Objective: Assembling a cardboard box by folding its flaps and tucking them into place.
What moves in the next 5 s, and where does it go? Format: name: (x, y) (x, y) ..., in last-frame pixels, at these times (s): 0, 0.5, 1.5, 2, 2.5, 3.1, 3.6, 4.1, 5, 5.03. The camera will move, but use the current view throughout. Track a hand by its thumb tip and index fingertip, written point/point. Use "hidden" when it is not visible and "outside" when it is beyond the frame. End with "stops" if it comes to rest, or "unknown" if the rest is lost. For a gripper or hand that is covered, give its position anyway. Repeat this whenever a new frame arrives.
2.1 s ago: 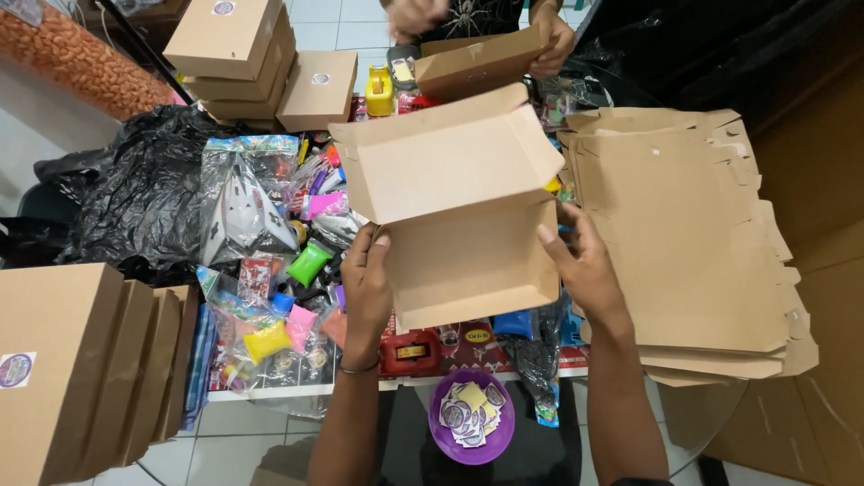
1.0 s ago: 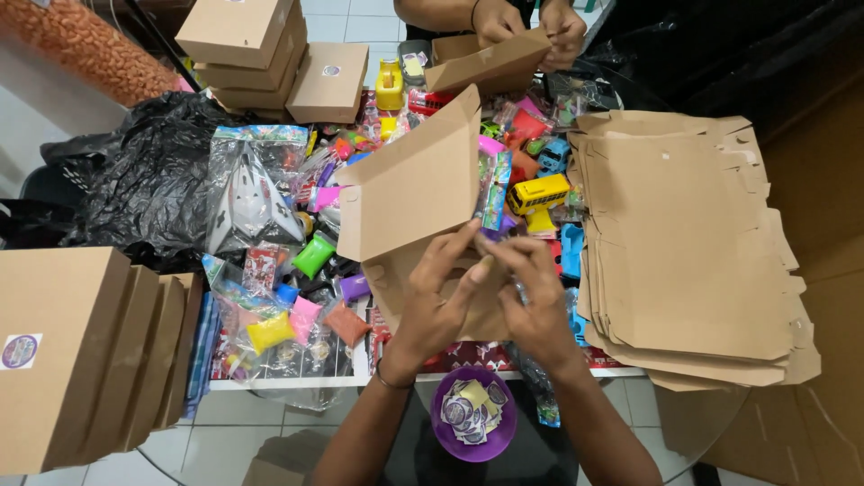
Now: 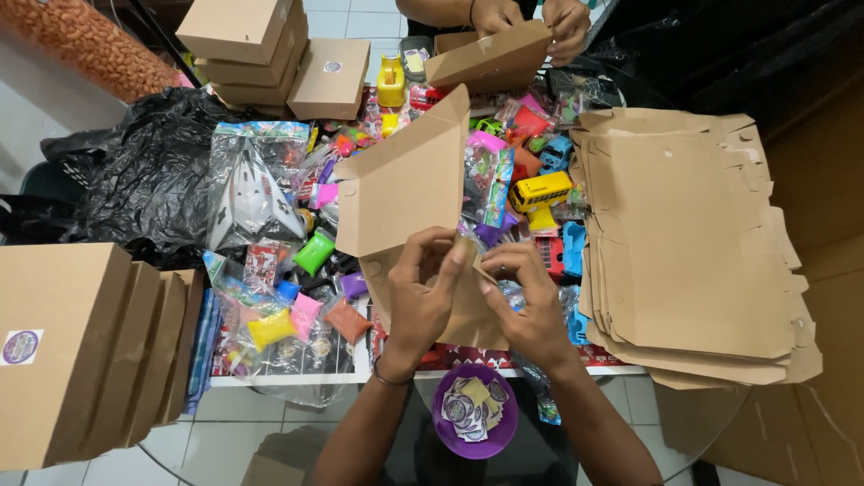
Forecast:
brown cardboard box with hinged lid: (409, 240) (423, 243) (424, 243) (426, 242) (428, 243) (428, 244) stops
left hand: (463, 251)/(457, 231) (486, 261)/(482, 253) (491, 260)/(489, 264) (490, 260)/(488, 255) (485, 262)/(492, 250) (489, 264)/(492, 254) (489, 268)/(492, 255) (483, 263)/(493, 253) (489, 265)/(499, 258) (489, 266)/(498, 258)
right hand: (482, 278)/(481, 265) (511, 253)/(504, 254) (504, 252)/(498, 261) (510, 251)/(499, 261) (510, 250)/(501, 262) (513, 253)/(506, 263) (509, 253)/(504, 263) (504, 254)/(502, 261) (499, 256)/(506, 255) (500, 256)/(505, 255)

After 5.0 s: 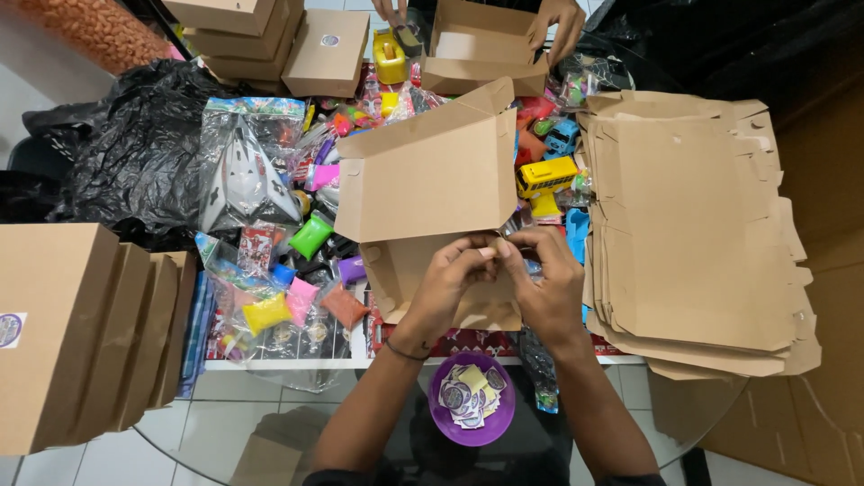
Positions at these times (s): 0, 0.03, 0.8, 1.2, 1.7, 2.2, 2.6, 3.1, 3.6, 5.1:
brown cardboard box with hinged lid: (435, 229) (434, 229) (430, 228) (430, 227) (445, 223) (493, 200) (495, 203) (493, 204) (497, 224) (504, 242)
left hand: (490, 250)/(500, 242) (491, 250)/(500, 242) (497, 252)/(503, 244) (499, 254)/(507, 246) (502, 254)/(503, 228) (401, 230)/(399, 213) (416, 225)/(409, 214) (426, 214)/(420, 188) (428, 206)/(433, 203) (439, 226)/(435, 220)
right hand: (502, 241)/(509, 239) (502, 241)/(508, 239) (506, 243)/(506, 233) (506, 245)/(506, 232) (519, 230)/(519, 224) (580, 214)/(574, 210) (585, 216)/(584, 205) (579, 220)/(582, 205) (576, 223)/(568, 210) (578, 219)/(582, 197)

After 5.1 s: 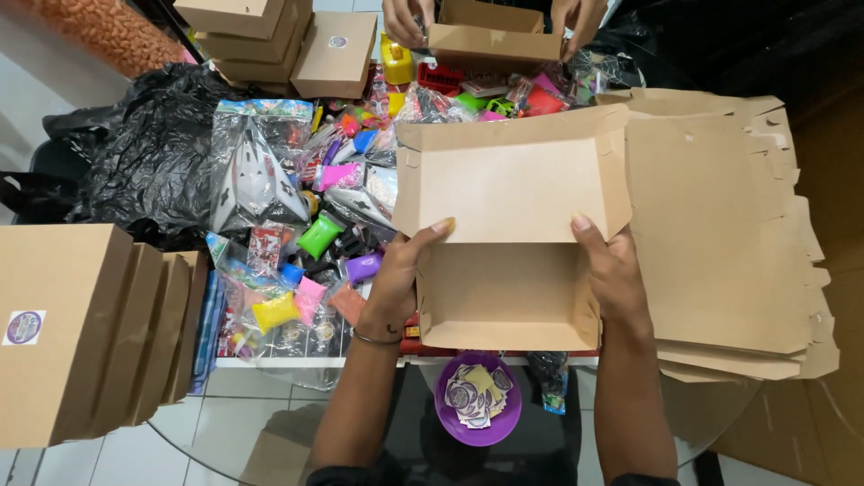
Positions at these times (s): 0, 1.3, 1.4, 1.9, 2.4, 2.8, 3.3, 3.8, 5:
brown cardboard box with hinged lid: (509, 240) (511, 233) (512, 233) (509, 242) (509, 244) (520, 229) (512, 231) (498, 236) (504, 258)
left hand: (444, 225)/(441, 218) (388, 219)/(410, 208) (387, 219)/(409, 209) (451, 224)/(441, 217) (453, 215)/(442, 219) (451, 242)/(441, 211) (444, 237)/(430, 196) (399, 212)/(391, 174) (409, 220)/(426, 241)
right hand: (584, 216)/(589, 194) (584, 214)/(586, 209) (582, 211)/(582, 208) (572, 219)/(582, 198) (580, 217)/(596, 190) (607, 212)/(617, 192) (588, 216)/(601, 187) (593, 218)/(588, 185) (623, 211)/(596, 235)

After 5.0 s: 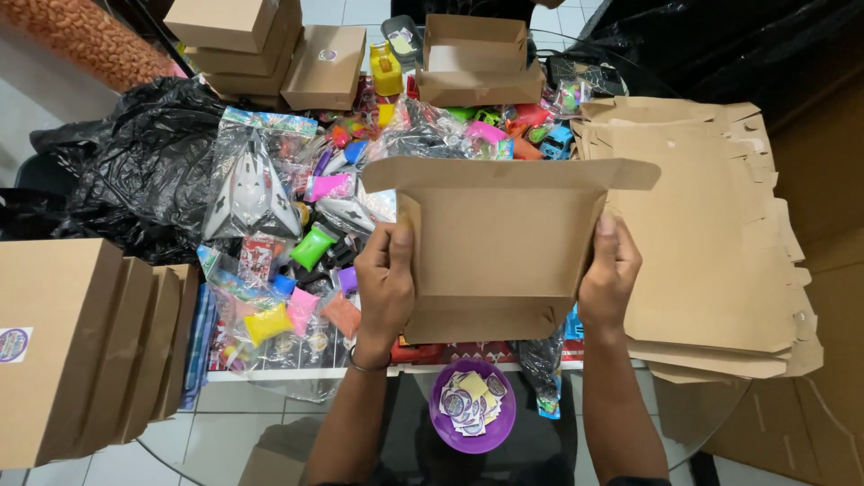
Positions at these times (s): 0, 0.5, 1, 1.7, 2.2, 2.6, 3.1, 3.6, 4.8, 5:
brown cardboard box with hinged lid: (497, 263) (502, 278) (505, 277) (508, 272) (504, 269) (515, 272) (518, 285) (512, 288) stops
left hand: (402, 227)/(419, 248) (397, 237)/(414, 278) (405, 243)/(421, 278) (418, 245)/(395, 190) (413, 251)/(418, 210) (440, 260)/(452, 222) (458, 255)/(489, 232) (468, 259)/(473, 233) (481, 271)/(480, 243) (483, 270)/(481, 247)
right hand: (611, 216)/(586, 240) (627, 234)/(594, 271) (631, 232)/(601, 274) (639, 234)/(628, 204) (607, 223)/(635, 201) (632, 249)/(694, 221) (492, 293)/(495, 248) (512, 272)/(514, 261) (506, 266)/(503, 271) (504, 265)/(501, 269)

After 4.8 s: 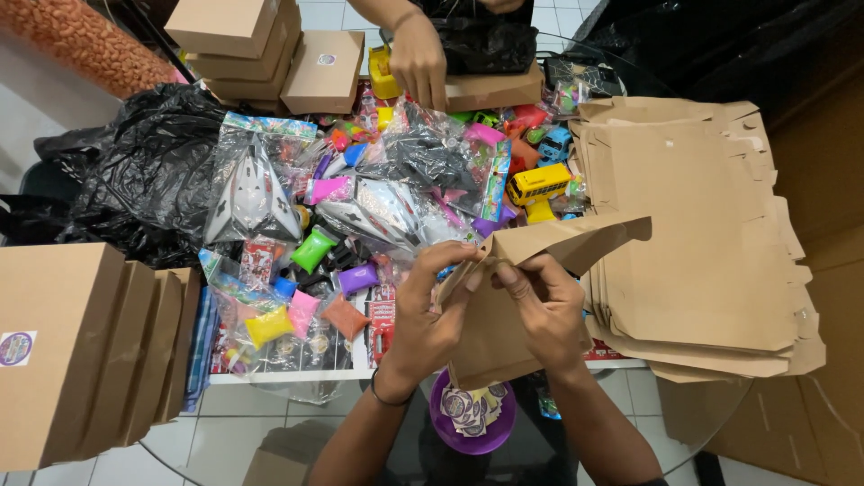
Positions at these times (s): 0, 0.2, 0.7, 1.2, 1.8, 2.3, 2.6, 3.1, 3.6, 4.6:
left hand: (478, 274)/(476, 246) (480, 273)/(477, 250) (483, 270)/(483, 252) (481, 273)/(487, 258) (486, 279)/(496, 264) (486, 277)/(494, 261) (486, 275)/(495, 259) (496, 279)/(502, 261) (494, 277)/(492, 258) (498, 281)/(497, 264)

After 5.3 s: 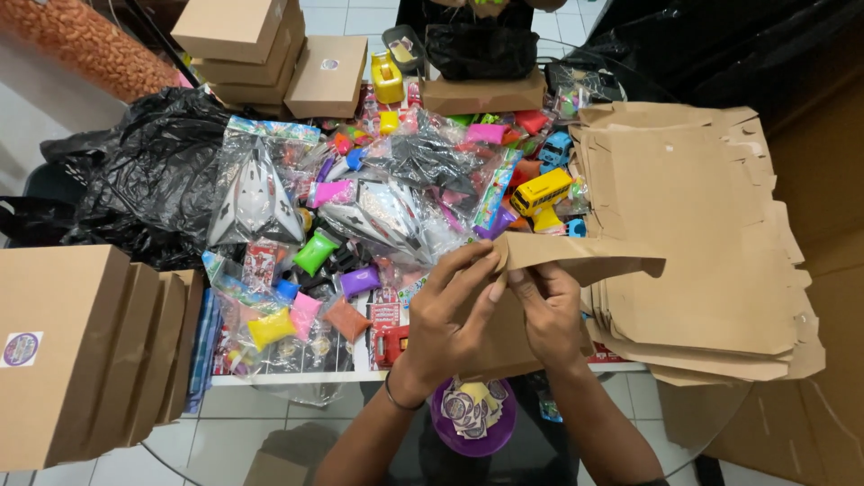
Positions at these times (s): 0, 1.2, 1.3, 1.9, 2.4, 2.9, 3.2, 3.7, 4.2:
brown cardboard box with hinged lid: (518, 298) (523, 297) (523, 297) (524, 296) (525, 296) (537, 294) stops
left hand: (500, 282)/(500, 256) (513, 290)/(508, 255) (514, 292)/(507, 253) (525, 299)/(517, 257) (527, 299)/(517, 253) (536, 314)/(525, 253) (538, 319)/(528, 248) (549, 327)/(542, 258) (552, 328)/(541, 256)
right hand: (515, 272)/(507, 252) (525, 273)/(514, 261) (522, 272)/(512, 259) (532, 268)/(523, 255) (527, 266)/(521, 245) (534, 263)/(516, 249) (535, 270)/(534, 238) (543, 269)/(538, 241) (548, 271)/(543, 240)

